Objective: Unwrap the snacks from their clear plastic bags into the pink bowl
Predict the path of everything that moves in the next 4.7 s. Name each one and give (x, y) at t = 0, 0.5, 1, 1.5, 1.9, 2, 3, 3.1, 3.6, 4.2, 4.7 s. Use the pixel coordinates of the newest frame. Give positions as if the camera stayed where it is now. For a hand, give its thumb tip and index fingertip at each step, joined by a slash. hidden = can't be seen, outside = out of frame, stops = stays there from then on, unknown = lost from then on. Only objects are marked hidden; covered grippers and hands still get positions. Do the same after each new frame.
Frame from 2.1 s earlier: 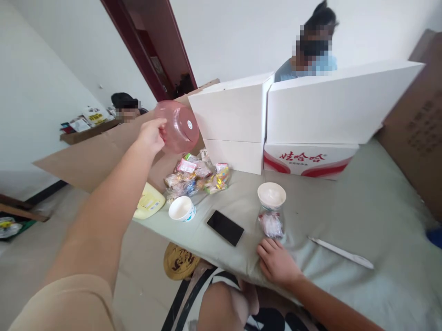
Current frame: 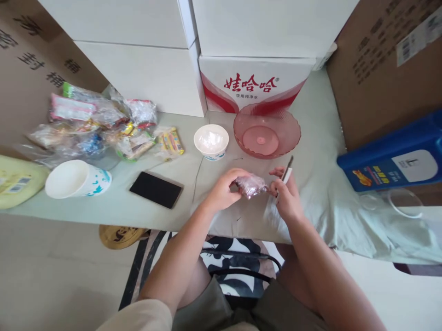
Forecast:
white utility knife: (272, 186) (270, 185) (277, 179) (275, 179) (272, 182) (272, 182) (279, 180) (280, 183) (284, 187) stops
clear plastic bag: (251, 186) (255, 183) (255, 185) (255, 185) (248, 175) (247, 175) (246, 181) (245, 178) (230, 182) (225, 185) (233, 188)
red and brown wrapped snacks: (249, 187) (253, 183) (253, 186) (253, 183) (246, 175) (245, 174) (245, 180) (245, 178) (237, 185) stops
left hand: (250, 192)/(251, 178) (254, 180)/(251, 173) (255, 198)/(251, 166) (252, 186)/(246, 172) (240, 171)/(235, 162) (246, 179)/(237, 163) (245, 192)/(243, 174) (240, 184)/(240, 176) (218, 174)/(215, 174) (193, 183)/(196, 174) (219, 191)/(222, 188)

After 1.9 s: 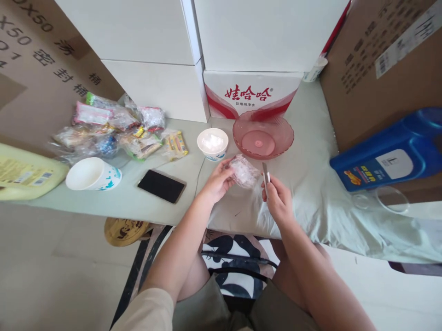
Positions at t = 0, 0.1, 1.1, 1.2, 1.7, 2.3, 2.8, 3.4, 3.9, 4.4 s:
white utility knife: (267, 180) (267, 180) (274, 179) (275, 181) (279, 185) stops
clear plastic bag: (244, 172) (243, 173) (243, 178) (242, 176) (228, 179) (223, 182) (231, 184) (230, 198) (239, 197) (235, 201)
red and brown wrapped snacks: (242, 172) (241, 172) (241, 178) (241, 176) (235, 182) (234, 184) (235, 183) (241, 194) (243, 196) (238, 195)
left hand: (237, 168)/(233, 161) (242, 175)/(234, 162) (242, 188)/(240, 172) (237, 181)/(237, 174) (217, 171)/(214, 171) (195, 180)/(197, 172) (218, 187)/(220, 185) (209, 190)/(212, 191) (225, 204)/(229, 197) (224, 203)/(227, 194)

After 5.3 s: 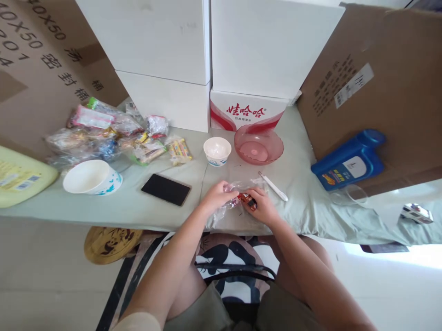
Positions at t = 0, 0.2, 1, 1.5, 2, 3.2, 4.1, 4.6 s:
clear plastic bag: (227, 206) (227, 208) (237, 195) (236, 190) (240, 192) (236, 197) (241, 203) (243, 208)
red and brown wrapped snacks: (247, 200) (245, 200) (252, 148) (252, 155) stops
left hand: (238, 192)/(232, 190) (239, 198)/(235, 199) (232, 182)/(235, 185) (238, 176)/(240, 182) (225, 171)/(223, 176) (223, 216)/(228, 214) (213, 192)/(207, 201) (223, 205)/(220, 190)
right hand: (243, 202)/(242, 195) (242, 205)/(239, 196) (245, 153)/(251, 148) (253, 209)/(249, 194) (263, 220)/(260, 223) (262, 218)/(258, 214) (273, 192)/(266, 197) (267, 218)/(267, 197)

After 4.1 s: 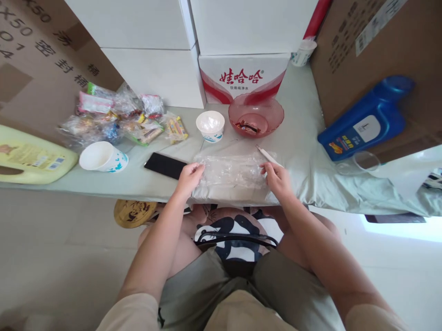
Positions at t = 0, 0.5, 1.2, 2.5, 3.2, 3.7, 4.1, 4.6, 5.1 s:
clear plastic bag: (233, 176) (236, 180) (240, 189) (240, 171) (246, 165) (243, 168) (251, 164) (248, 167) (247, 158)
left hand: (205, 166)/(200, 175) (217, 178)/(214, 164) (227, 173)/(230, 164) (233, 166)/(236, 164) (233, 154)/(233, 165) (241, 165)/(231, 154) (242, 166)/(241, 162) (235, 162)/(231, 162) (248, 167)/(243, 154)
right hand: (266, 164)/(259, 170) (259, 189)/(260, 169) (247, 187)/(246, 174) (247, 168)/(247, 169) (273, 158)/(261, 167) (260, 162)/(269, 148) (256, 159)/(255, 164) (263, 158)/(260, 164) (248, 163)/(252, 166)

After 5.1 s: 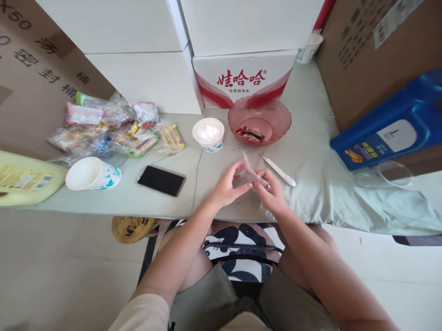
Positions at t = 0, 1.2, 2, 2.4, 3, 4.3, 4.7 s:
white utility knife: (279, 171) (279, 171) (279, 171) (279, 171) (279, 171) (277, 166) (250, 169)
clear plastic bag: (251, 172) (213, 132) (208, 129) stops
clear plastic bag: (171, 138) (171, 138) (172, 139) (171, 141) (248, 181) (234, 163) (235, 164)
yellow wrapped snack bars: (173, 137) (173, 137) (174, 140) (173, 143) (249, 185) (234, 163) (235, 163)
left hand: (252, 184)/(245, 168) (211, 126)/(213, 124) (175, 142)/(163, 136) (178, 144)/(162, 131) (256, 193)/(247, 168) (238, 160)/(226, 152) (242, 163)/(227, 147)
right hand: (252, 179)/(257, 182) (247, 167)/(245, 172) (241, 176)/(239, 180) (241, 178)/(239, 182) (253, 173)/(248, 162) (280, 171)/(276, 171) (254, 175)/(249, 180)

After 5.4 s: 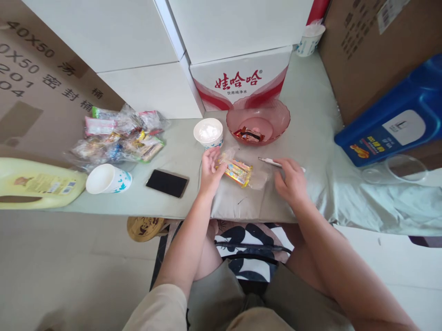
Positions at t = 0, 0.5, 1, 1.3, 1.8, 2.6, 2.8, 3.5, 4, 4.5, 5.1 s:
clear plastic bag: (240, 172) (239, 172) (233, 177) (229, 172) (231, 178) (232, 182) (230, 183) (234, 186) (235, 185) stops
yellow wrapped snack bars: (236, 172) (233, 175) (236, 180) (234, 180) (235, 182) (236, 184) (238, 185) (255, 106) (250, 121) (256, 122) (249, 126)
left hand: (231, 163)/(216, 150) (210, 165)/(206, 154) (216, 170)/(214, 171) (214, 165)/(210, 169) (212, 158)/(207, 163) (209, 158)/(206, 162) (211, 159)/(205, 163) (210, 157)/(207, 160) (212, 156)/(209, 159) (213, 156)/(212, 160) (211, 157)/(209, 150)
right hand: (276, 169)/(271, 160) (282, 161)/(275, 159) (271, 164)/(265, 159) (244, 186)/(233, 178) (246, 195)/(243, 191) (244, 192)/(241, 177) (247, 194)/(242, 176) (253, 127)/(256, 112) (256, 127)/(257, 119) (263, 129)/(265, 119) (252, 181)/(247, 176)

